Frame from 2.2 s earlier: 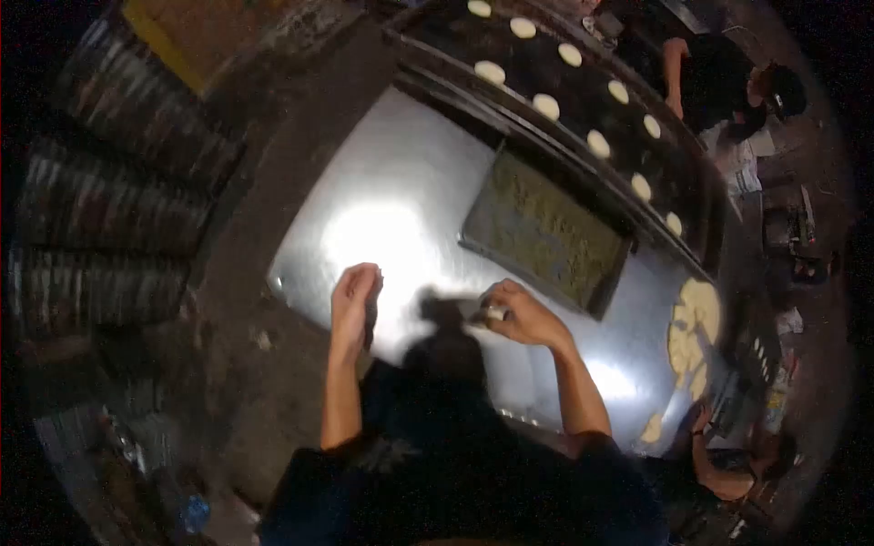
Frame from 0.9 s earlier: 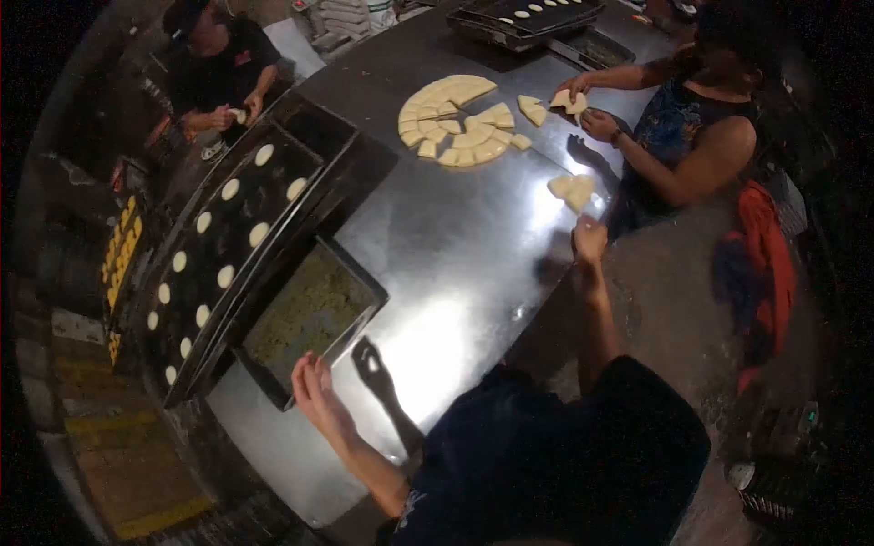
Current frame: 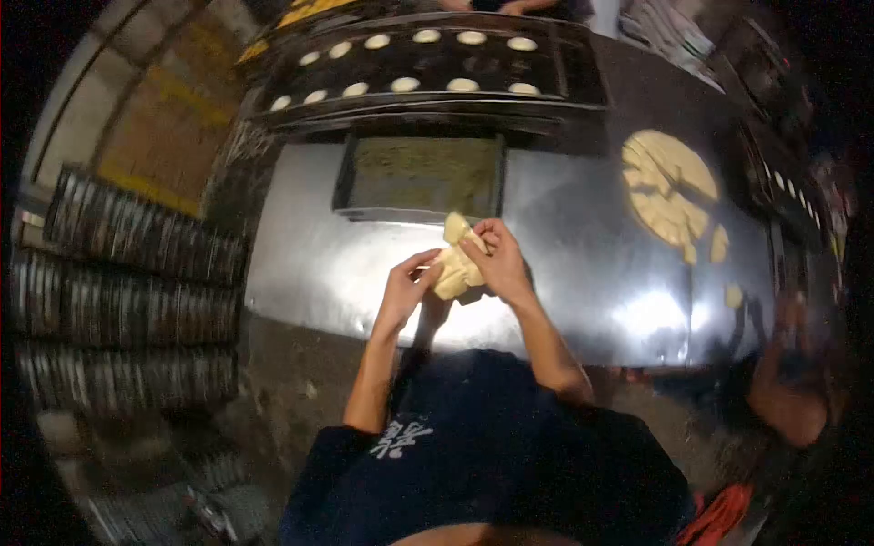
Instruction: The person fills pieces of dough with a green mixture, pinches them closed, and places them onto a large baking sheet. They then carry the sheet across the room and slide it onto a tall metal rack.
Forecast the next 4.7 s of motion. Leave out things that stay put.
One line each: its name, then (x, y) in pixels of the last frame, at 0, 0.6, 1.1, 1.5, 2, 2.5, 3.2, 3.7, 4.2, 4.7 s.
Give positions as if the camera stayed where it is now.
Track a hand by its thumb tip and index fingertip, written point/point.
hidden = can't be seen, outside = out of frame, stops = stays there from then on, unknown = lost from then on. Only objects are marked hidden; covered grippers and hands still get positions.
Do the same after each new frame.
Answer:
pale dough piece: (457, 229) (355, 267) (351, 237) (319, 235) (353, 200) (415, 184) (395, 179) (418, 203) (515, 270) hidden
pale dough piece: (447, 262) (362, 278) (372, 264) stops
pale dough piece: (447, 284) (370, 274) stops
pale dough piece: (460, 274) (380, 269) (384, 269) stops
pale dough piece: (472, 273) (391, 269) (399, 268) stops
left hand: (441, 267)/(440, 252) (341, 270)/(335, 259) (326, 234)/(327, 223) (302, 225)/(312, 219) (329, 189)/(348, 193) (395, 179)/(410, 178) (393, 174)/(407, 171) (405, 193)/(416, 193) (467, 239)/(471, 225) (351, 270)/(349, 267)
right hand: (464, 243)/(473, 233) (354, 274)/(360, 261) (343, 241)/(340, 223) (377, 164)/(371, 151) (385, 163)/(387, 162) (412, 191)/(419, 170) (397, 176)/(395, 165) (415, 205)/(417, 194) (516, 268)/(517, 267) (506, 238)/(516, 232)

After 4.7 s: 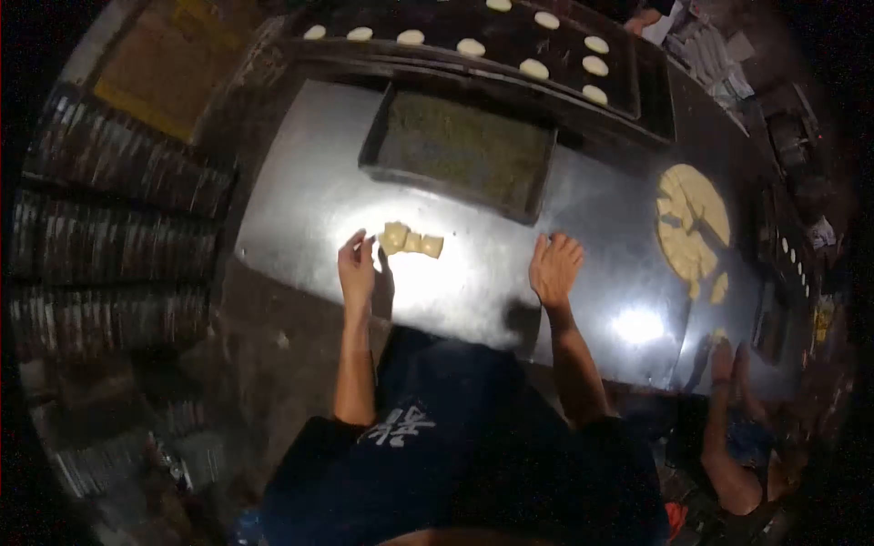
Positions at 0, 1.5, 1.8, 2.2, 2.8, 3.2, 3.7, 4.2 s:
pale dough piece: (395, 233) (406, 216) (357, 250) (349, 228) (431, 142) (435, 137) (438, 131) (438, 125)
left hand: (373, 240)/(367, 234) (405, 217)/(410, 212) (357, 244)/(365, 238) (348, 223)/(357, 220) (427, 131)/(438, 140) (435, 135)/(443, 140) (442, 131)/(447, 131) (434, 121)/(441, 120)
right hand: (543, 239)/(553, 234) (455, 174)/(458, 158) (460, 187)/(458, 168) (460, 179)/(451, 168) (443, 137)/(441, 122) (447, 142)/(446, 127) (454, 132)/(452, 123) (475, 134)/(479, 124)

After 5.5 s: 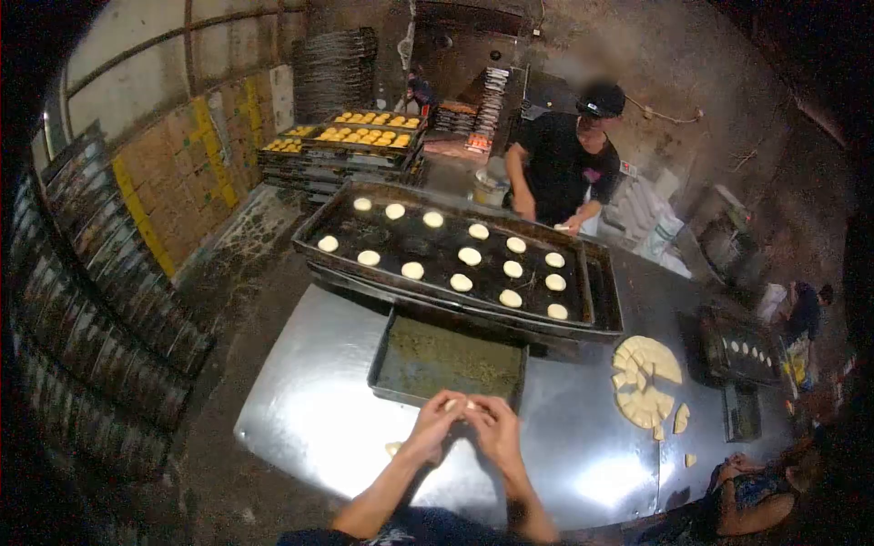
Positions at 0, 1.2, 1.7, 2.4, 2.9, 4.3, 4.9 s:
pale dough piece: (459, 405) (530, 476) (438, 244) (431, 246) stops
pale dough piece: hidden (374, 452) (321, 413) (429, 425) (357, 437) (417, 383) (446, 357)
left hand: (462, 401)/(465, 399) (382, 447)/(373, 436) (310, 402)/(317, 403) (429, 427)/(427, 410) (356, 436)/(358, 429) (406, 369)/(415, 375) (440, 353)/(446, 354)
right hand: (472, 410)/(472, 403) (530, 468)/(536, 459) (437, 249)/(442, 240) (433, 430)/(433, 418) (439, 381)/(443, 359) (442, 377)/(438, 367) (453, 374)/(463, 341)

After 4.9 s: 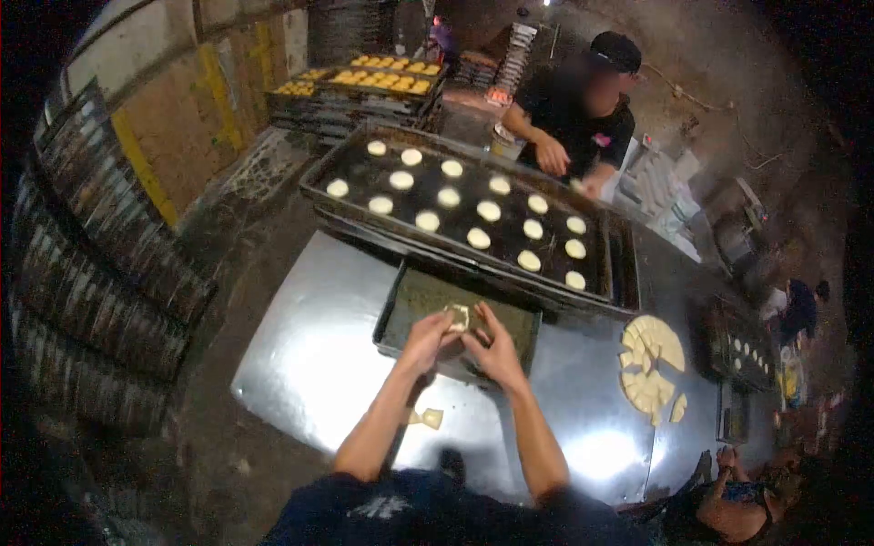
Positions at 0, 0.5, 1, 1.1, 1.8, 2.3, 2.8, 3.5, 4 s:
pale dough piece: (457, 318) (470, 325) (464, 325) (474, 324) (528, 427) (526, 441) (523, 451) (360, 145) (337, 158)
left hand: (452, 314)/(458, 315) (465, 327)/(468, 315) (452, 314)/(464, 313) (457, 318)/(467, 318) (525, 418)/(529, 406) (403, 423)/(404, 415) (395, 403)/(399, 395) (231, 397)/(235, 395) (238, 367)/(241, 365)
right hand: (464, 338)/(478, 304) (476, 327)/(477, 312) (473, 327)/(473, 315) (476, 329)/(476, 319) (535, 428)/(539, 424) (523, 415)/(533, 417) (526, 448)/(526, 434) (373, 152)/(373, 143) (383, 211)/(392, 205)

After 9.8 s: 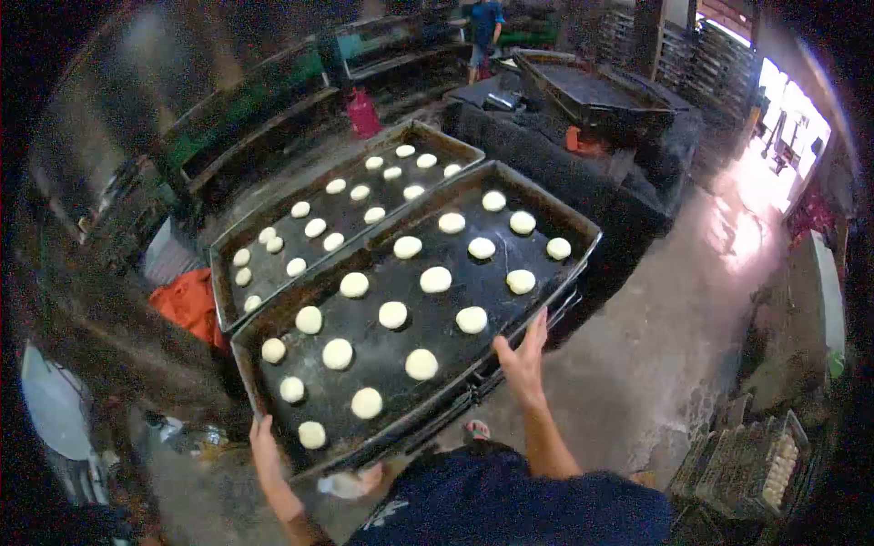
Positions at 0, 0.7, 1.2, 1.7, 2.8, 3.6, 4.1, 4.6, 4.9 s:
large black baking sheet: (412, 298) (419, 298) (340, 379) (340, 379) hidden hidden hidden hidden hidden
round filled dough bun: (311, 434) (318, 433) (298, 448) hidden hidden hidden hidden hidden hidden
pale dough piece: (481, 247) (492, 249) (418, 336) hidden hidden hidden hidden hidden hidden
pale dough piece: (392, 314) (400, 313) (349, 368) hidden hidden hidden hidden hidden hidden
pale dough piece: (292, 389) (299, 388) (271, 419) hidden hidden hidden hidden hidden hidden
left hand: (266, 416)/(264, 409) (261, 416)/(267, 409) outside/(318, 542) outside outside unknown
right hand: (496, 341)/(545, 308) (498, 343)/(542, 305) (432, 425)/(438, 416) outside unknown

